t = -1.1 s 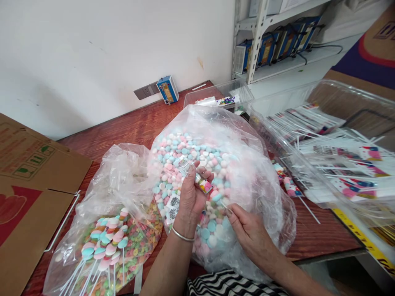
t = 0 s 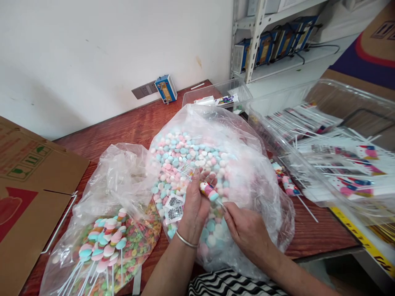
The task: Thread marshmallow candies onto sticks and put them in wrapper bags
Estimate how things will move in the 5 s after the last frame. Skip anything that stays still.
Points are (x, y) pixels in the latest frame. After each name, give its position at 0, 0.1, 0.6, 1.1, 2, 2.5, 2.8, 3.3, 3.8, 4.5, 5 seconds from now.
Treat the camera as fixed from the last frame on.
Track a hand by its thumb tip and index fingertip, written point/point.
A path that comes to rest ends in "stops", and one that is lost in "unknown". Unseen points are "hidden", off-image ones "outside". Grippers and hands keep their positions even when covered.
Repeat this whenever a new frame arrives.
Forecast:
left hand: (199, 170)/(203, 170) (195, 167)/(198, 167) (189, 166)/(197, 166) (198, 167)/(201, 168) (189, 169)/(204, 169) (207, 169)/(210, 167) (199, 168)/(207, 169) (203, 168)/(202, 166) (200, 168)/(205, 166) (194, 167)/(205, 161) (207, 164)/(208, 162)
right hand: (225, 211)/(224, 217) (225, 213)/(224, 217) (228, 214)/(226, 221) (224, 212)/(222, 210) (227, 209)/(225, 223) (222, 205)/(222, 216) (225, 200)/(219, 211) (220, 206)/(222, 220) (224, 198)/(219, 213) (225, 199)/(222, 214) (226, 210)/(225, 217)

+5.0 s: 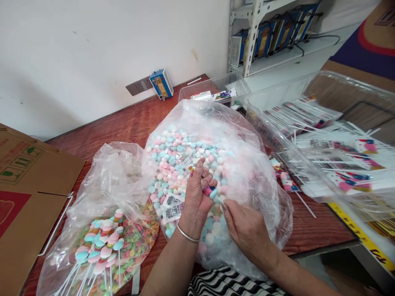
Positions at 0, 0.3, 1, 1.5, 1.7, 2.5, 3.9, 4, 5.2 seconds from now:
marshmallow skewer in printed wrapper: (207, 187) (205, 177) (208, 188) (207, 186) (213, 181) (215, 176) (210, 196) stops
left hand: (203, 162)/(204, 160) (209, 169)/(213, 164) (196, 163)/(199, 163) (194, 164)/(207, 164) (205, 166)/(216, 166) (224, 188)/(225, 179) (210, 184)/(209, 180) (212, 184)/(208, 180) (210, 180)/(211, 177)
right hand: (224, 208)/(223, 215) (224, 200)/(222, 207) (223, 204)/(221, 204) (219, 200)/(218, 213) (221, 192)/(219, 202) (224, 199)/(223, 207) (227, 215)/(224, 227) (228, 215)/(223, 209) (231, 218)/(222, 200)

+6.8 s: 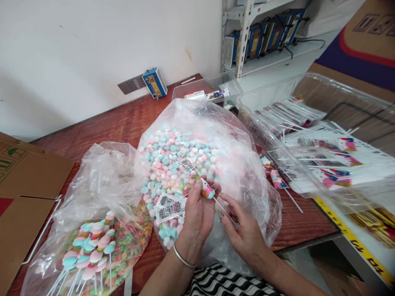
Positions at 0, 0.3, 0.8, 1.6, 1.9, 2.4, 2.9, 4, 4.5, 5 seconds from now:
marshmallow skewer in printed wrapper: (206, 187) (198, 192) (200, 187) (199, 177) (208, 182) (214, 205) (216, 205) (215, 212) (212, 214) (212, 215)
left hand: (201, 179)/(205, 178) (196, 171)/(194, 169) (193, 168)/(195, 163) (211, 171)/(209, 169) (216, 190)/(211, 178) (222, 218)/(219, 201) (211, 218)/(212, 208) (209, 227)/(215, 221) (206, 230)/(210, 230) (206, 230)/(209, 228)
right hand: (222, 212)/(216, 196) (220, 216)/(217, 226) (221, 217)/(216, 217) (216, 208)/(215, 214) (220, 211)/(219, 219) (225, 217)/(221, 208) (222, 212)/(223, 212) (223, 224)/(222, 230) (224, 227)/(224, 236) (225, 223)/(223, 228)

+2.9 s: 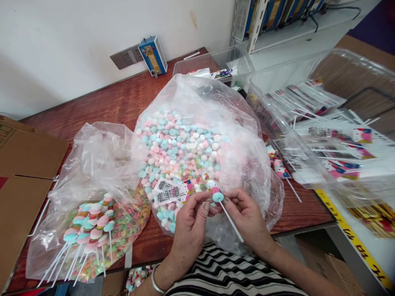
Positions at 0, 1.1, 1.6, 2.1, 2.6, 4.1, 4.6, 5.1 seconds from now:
marshmallow skewer in printed wrapper: (215, 192) (213, 199) (210, 200) (210, 200) (208, 200) (219, 209) (223, 213) (198, 189)
left hand: (210, 205)/(211, 194) (206, 213)/(213, 206) (204, 215)/(208, 215) (203, 215)/(207, 213) (202, 213)/(205, 212) (210, 223)/(218, 222) (214, 229)/(222, 226) (195, 165)/(194, 162)
right hand: (222, 199)/(222, 199) (221, 210)/(220, 215) (221, 213)/(221, 221) (222, 209)/(220, 213) (219, 209)/(215, 209) (238, 222)/(233, 225) (239, 227)/(235, 234) (220, 211)/(219, 219)

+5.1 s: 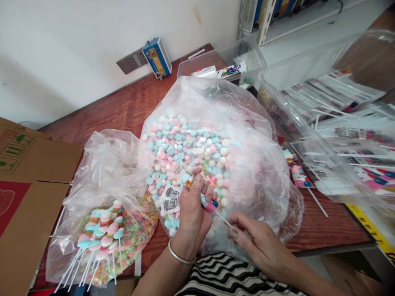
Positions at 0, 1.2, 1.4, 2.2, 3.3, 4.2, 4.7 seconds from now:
marshmallow skewer in printed wrapper: (206, 201) (201, 195) (201, 197) (199, 181) (201, 168) stops
left hand: (203, 175)/(201, 171) (193, 165)/(194, 177) (195, 166)/(198, 179) (209, 185)/(208, 178) (201, 175)/(200, 174) (202, 177)/(207, 180) (199, 175)/(202, 177)

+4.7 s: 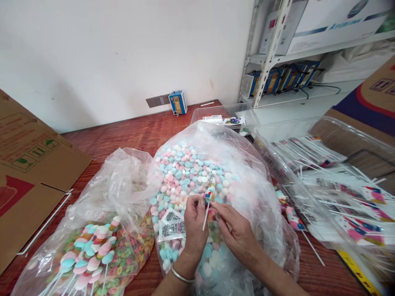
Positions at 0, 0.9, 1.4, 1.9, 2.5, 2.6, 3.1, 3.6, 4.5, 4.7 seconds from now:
marshmallow skewer in printed wrapper: (209, 196) (213, 195) (208, 195) (207, 204) (208, 210) (208, 209) (205, 203) (201, 209) (207, 203) (210, 207)
left hand: (206, 201)/(207, 203) (210, 201)/(212, 202) (204, 201)/(207, 200) (201, 191)/(204, 191) (206, 212)/(209, 211) (207, 212)/(209, 211) (208, 213)/(208, 213) (195, 193)/(199, 191) (206, 214)/(208, 212) (206, 213)/(209, 214)
right hand: (218, 216)/(208, 202) (220, 214)/(212, 201) (216, 210)/(208, 200) (220, 223)/(211, 212) (218, 221)/(209, 211) (218, 221)/(209, 211) (213, 220)/(203, 207) (215, 229)/(202, 220) (218, 222)/(208, 210) (220, 225)/(208, 213)

